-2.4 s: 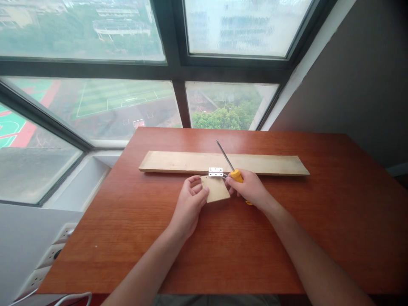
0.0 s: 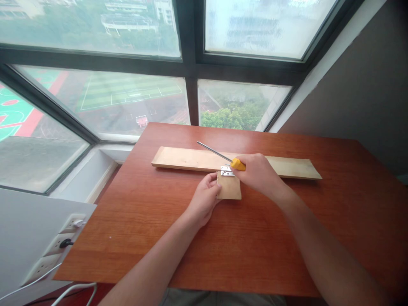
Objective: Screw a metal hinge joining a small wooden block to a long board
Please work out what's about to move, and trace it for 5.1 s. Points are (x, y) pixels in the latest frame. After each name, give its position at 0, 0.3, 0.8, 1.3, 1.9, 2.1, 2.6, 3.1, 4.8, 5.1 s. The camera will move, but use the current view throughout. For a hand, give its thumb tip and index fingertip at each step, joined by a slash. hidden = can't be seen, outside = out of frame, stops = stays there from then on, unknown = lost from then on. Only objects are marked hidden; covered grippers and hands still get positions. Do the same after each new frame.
yellow and black screwdriver: (237, 163) (242, 169) (240, 168) (235, 170) (240, 166) (239, 166) (238, 163) (231, 163) (260, 137) (250, 139)
right hand: (234, 166)/(241, 174) (242, 174)/(249, 179) (241, 172)/(246, 177) (239, 175)/(241, 179) (237, 171)/(244, 175) (238, 171)/(243, 175) (235, 168)/(243, 173) (225, 168)/(235, 171) (260, 133)/(270, 101) (251, 136)/(257, 106)

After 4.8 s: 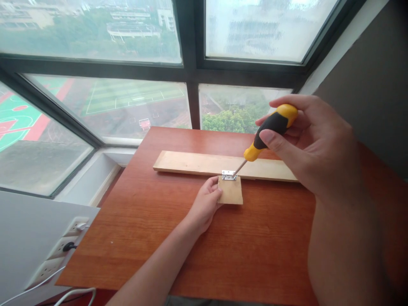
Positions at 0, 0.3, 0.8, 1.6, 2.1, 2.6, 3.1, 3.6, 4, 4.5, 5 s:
yellow and black screwdriver: (260, 143) (250, 145) (247, 146) (244, 148) stops
right hand: (261, 139)/(270, 107) (252, 142)/(257, 112) (246, 145)/(251, 115) (247, 146)/(240, 114) (249, 144)/(240, 110) (250, 148)/(235, 116) (249, 146)/(239, 119) (246, 146)/(239, 115) (245, 145)/(242, 114) (244, 146)/(242, 117) (245, 148)/(241, 118)

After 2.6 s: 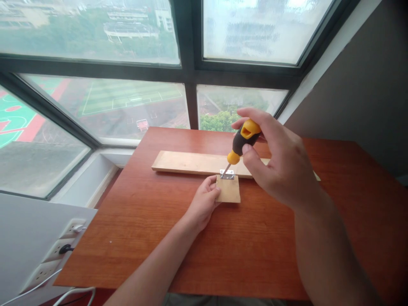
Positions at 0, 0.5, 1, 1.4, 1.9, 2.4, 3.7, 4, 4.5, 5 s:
right hand: (246, 147)/(231, 115) (245, 145)/(236, 118) (242, 145)/(235, 115) (241, 144)/(238, 114) (240, 145)/(239, 117) (242, 147)/(238, 118) (243, 149)/(236, 122) stops

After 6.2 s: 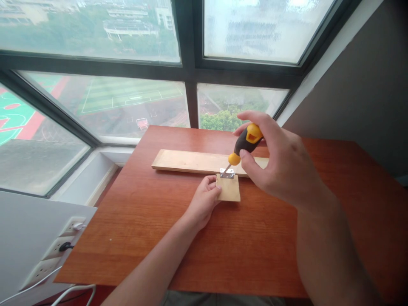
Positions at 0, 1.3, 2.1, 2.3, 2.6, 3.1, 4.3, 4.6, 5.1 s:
right hand: (244, 152)/(236, 120) (243, 152)/(234, 119) (243, 152)/(234, 123) (245, 149)/(238, 124) (240, 146)/(240, 127) (240, 148)/(240, 131) (242, 153)/(231, 125) (242, 154)/(230, 125) (244, 144)/(241, 124)

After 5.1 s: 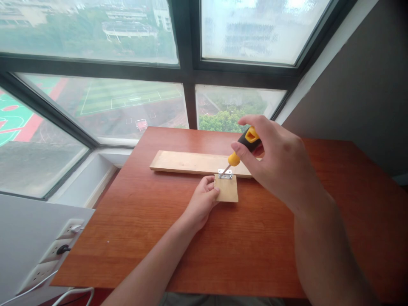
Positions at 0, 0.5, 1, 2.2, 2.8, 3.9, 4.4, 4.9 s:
yellow and black screwdriver: (240, 152) (257, 147) (257, 147) (255, 151) (257, 147) (255, 146) stops
right hand: (241, 145)/(238, 125) (260, 137)/(257, 116) (260, 137)/(259, 117) (253, 143)/(254, 119) (262, 143)/(256, 114) (256, 139)/(256, 112) (258, 142)/(255, 112) (254, 140)/(251, 114)

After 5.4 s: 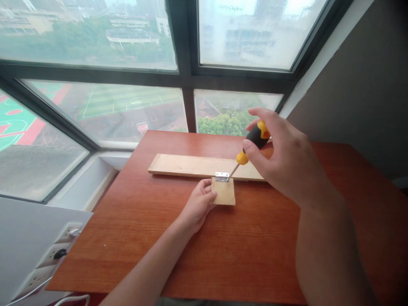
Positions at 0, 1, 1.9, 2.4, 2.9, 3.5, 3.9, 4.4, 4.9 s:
yellow and black screwdriver: (247, 150) (248, 151) (242, 154) (243, 156) (242, 155) (241, 155) (239, 156) (242, 155) (245, 155)
right hand: (249, 144)/(244, 114) (249, 143)/(247, 119) (244, 150)/(240, 125) (246, 154)/(239, 126) (245, 151)/(238, 127) (240, 147)/(240, 131) (243, 151)/(233, 131) (243, 152)/(239, 130) (246, 148)/(242, 130)

